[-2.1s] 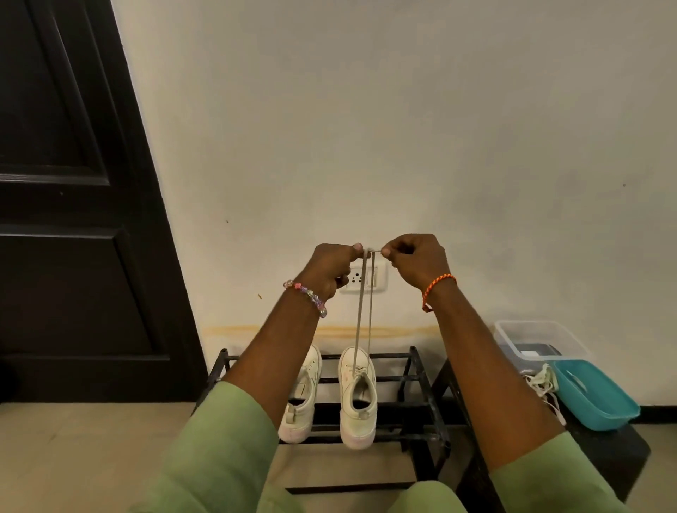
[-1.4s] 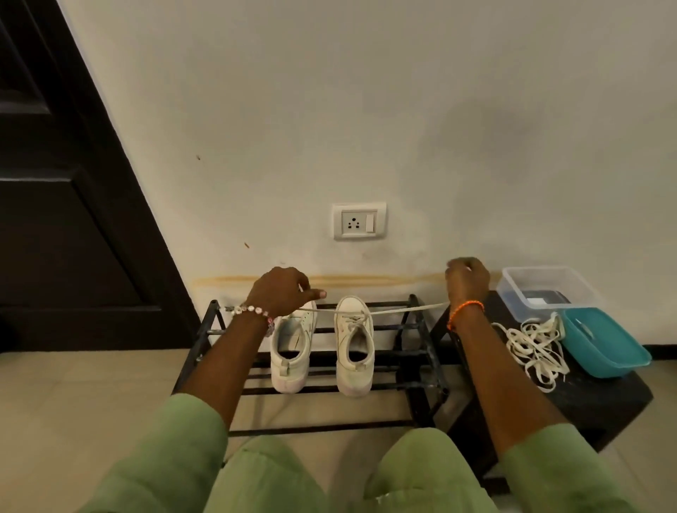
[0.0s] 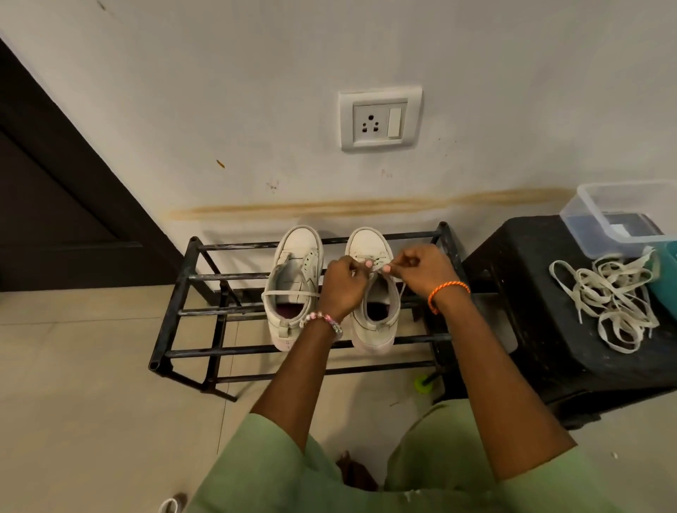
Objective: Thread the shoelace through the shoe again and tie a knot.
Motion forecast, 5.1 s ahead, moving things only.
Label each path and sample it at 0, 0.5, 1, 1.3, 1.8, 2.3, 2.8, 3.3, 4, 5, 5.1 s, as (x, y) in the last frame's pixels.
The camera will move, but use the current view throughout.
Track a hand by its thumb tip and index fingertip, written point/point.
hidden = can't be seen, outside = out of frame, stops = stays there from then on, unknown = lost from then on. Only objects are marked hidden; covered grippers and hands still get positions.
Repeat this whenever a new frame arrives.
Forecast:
white shoelace: (374, 269) (373, 268) (376, 269) (376, 257) (372, 255) (373, 262) stops
left hand: (368, 259)/(365, 272) (350, 264)/(358, 267) (356, 252)/(367, 267) (362, 229)/(373, 235) (381, 257)/(369, 242) (372, 256)/(375, 244) (372, 254)/(374, 247) (369, 251)/(373, 261) (373, 247)/(374, 255) (360, 243)/(363, 237) (360, 241)/(361, 236)
right hand: (382, 268)/(388, 271) (400, 275)/(409, 275) (403, 254)/(404, 262) (397, 232)/(391, 233) (376, 249)/(390, 234) (378, 254)/(375, 251) (379, 246)/(377, 251) (371, 257)/(375, 257) (384, 255)/(385, 247) (395, 265)/(390, 267) (397, 270)/(393, 271)

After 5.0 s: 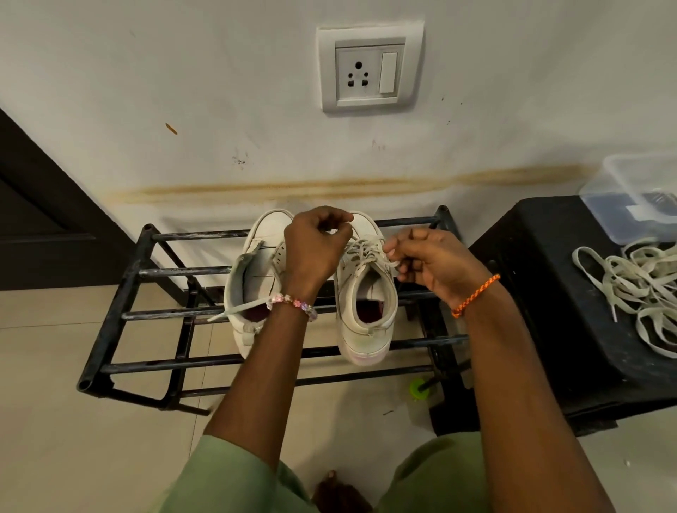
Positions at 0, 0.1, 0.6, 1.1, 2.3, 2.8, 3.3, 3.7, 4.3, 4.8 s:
left hand: (347, 226)/(351, 219) (347, 224)/(349, 217) (343, 220)/(346, 215) (343, 223)/(345, 218) (347, 224)/(344, 230) (359, 237)/(337, 254) (356, 239)/(351, 251) (355, 240)/(350, 250) (344, 218)/(349, 212) (359, 243)/(357, 232)
right hand: (390, 252)/(385, 253) (393, 258)/(388, 258) (397, 281)/(395, 281) (396, 302)/(391, 316) (376, 286)/(388, 298) (383, 274)/(390, 287) (378, 283)/(385, 298) (380, 282)/(387, 297) (399, 271)/(400, 275) (425, 202)/(435, 195)

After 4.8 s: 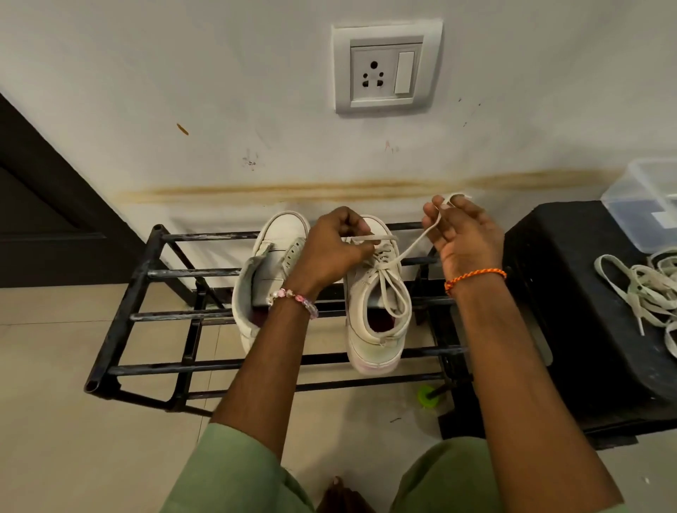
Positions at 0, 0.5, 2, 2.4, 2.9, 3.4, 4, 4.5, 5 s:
white sneaker: (378, 296) (378, 296) (385, 265) (408, 276) (398, 285) stops
white sneaker: (264, 275) (264, 275) (292, 270) (297, 298) stops
white shoelace: (385, 264) (377, 263) (399, 256) stops
white shoelace: hidden hidden outside outside outside outside outside (366, 239) (321, 249)
left hand: (371, 247)/(368, 236) (356, 242)/(364, 237) (320, 307)/(291, 300) (434, 278)/(412, 257) outside outside (674, 160)/outside (356, 218)/(357, 218) (308, 238)/(311, 226)
right hand: (440, 206)/(450, 199) (391, 234)/(369, 228) (371, 324)/(423, 268) (527, 280)/(521, 288) outside outside outside (368, 214)/(370, 230) (318, 206)/(321, 224)

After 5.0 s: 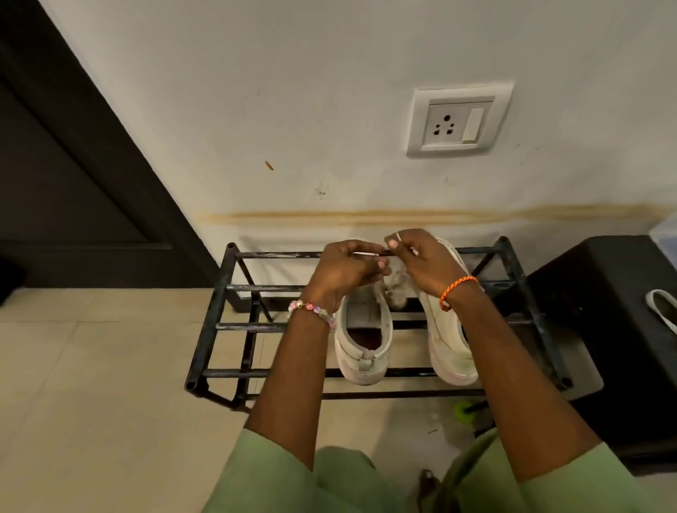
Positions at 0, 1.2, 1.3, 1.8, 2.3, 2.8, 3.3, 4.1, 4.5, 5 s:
white sneaker: (363, 326) (363, 312) (363, 312) (361, 311) (358, 315) stops
white shoelace: (395, 277) (379, 272) (377, 271) (377, 273) (365, 272) (365, 250) (354, 263) (350, 274) (350, 274) (345, 270)
left hand: (382, 266)/(384, 255) (374, 272)/(371, 263) (373, 273)/(370, 264) (368, 276)/(366, 269) (361, 271)/(363, 269) (372, 289)/(346, 259) (366, 278)/(347, 274) (342, 277)/(342, 275) (346, 275)/(346, 276) (337, 253)/(341, 262)
right hand: (391, 239)/(390, 253) (381, 265)/(379, 266) (380, 265)/(377, 267) (375, 269)/(374, 268) (365, 270)/(364, 267) (358, 239)/(354, 235) (356, 256)/(356, 256) (350, 274)/(353, 274) (349, 273)/(351, 273) (348, 286)/(366, 254)

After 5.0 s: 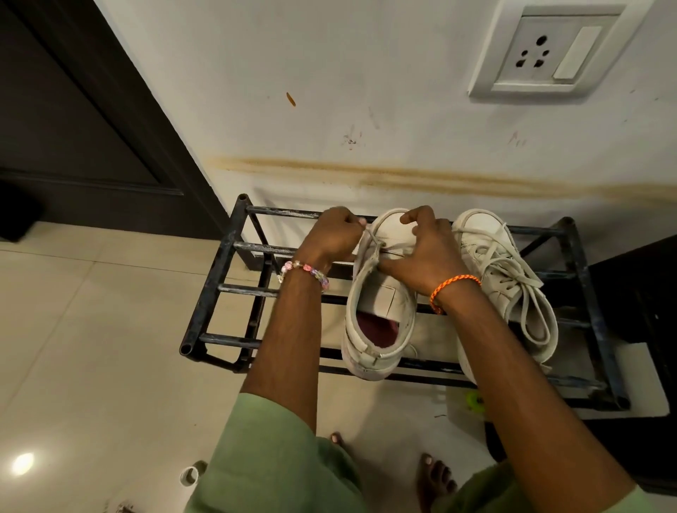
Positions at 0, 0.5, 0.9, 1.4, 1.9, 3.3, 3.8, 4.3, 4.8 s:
white shoelace: (371, 239) (347, 221) (379, 245) (350, 203) (377, 250) (382, 253) (393, 251) stops
left hand: (364, 218)/(367, 230) (292, 144)/(303, 145) (378, 234)/(368, 245) (323, 159)/(333, 171) (371, 244)/(359, 256) (341, 250)/(343, 250) (367, 244)/(363, 243) (371, 243)/(367, 242) (374, 241)/(363, 244)
right hand: (374, 259)/(400, 222) (404, 289)/(419, 250) (410, 278)/(419, 257) (413, 285)/(422, 253) (410, 276)/(415, 255) (412, 269)/(411, 263) (425, 259)/(419, 251) (430, 254)/(424, 252) (434, 254)/(427, 256)

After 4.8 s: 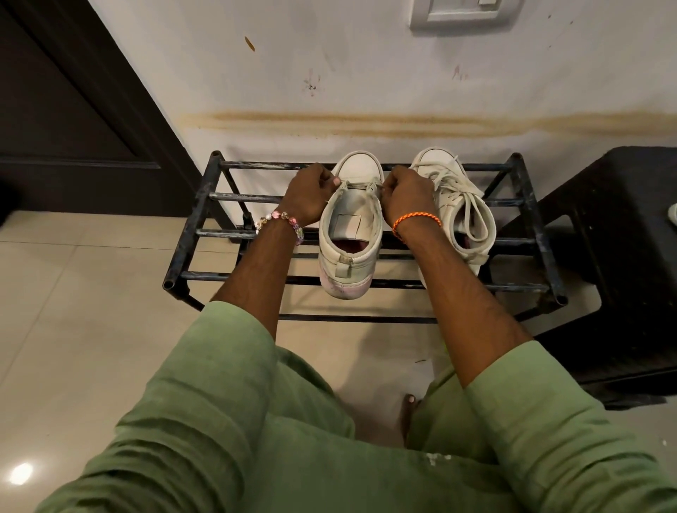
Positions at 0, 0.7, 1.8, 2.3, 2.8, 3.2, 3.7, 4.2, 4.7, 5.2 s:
white shoelace: (358, 186) (350, 180) outside outside (335, 181) (353, 179) (347, 182) (341, 181) (348, 185) (347, 186)
left hand: (338, 177)/(330, 184) (309, 114)/(323, 117) unknown
right hand: (392, 184)/(386, 188) (388, 130)/(387, 132) unknown

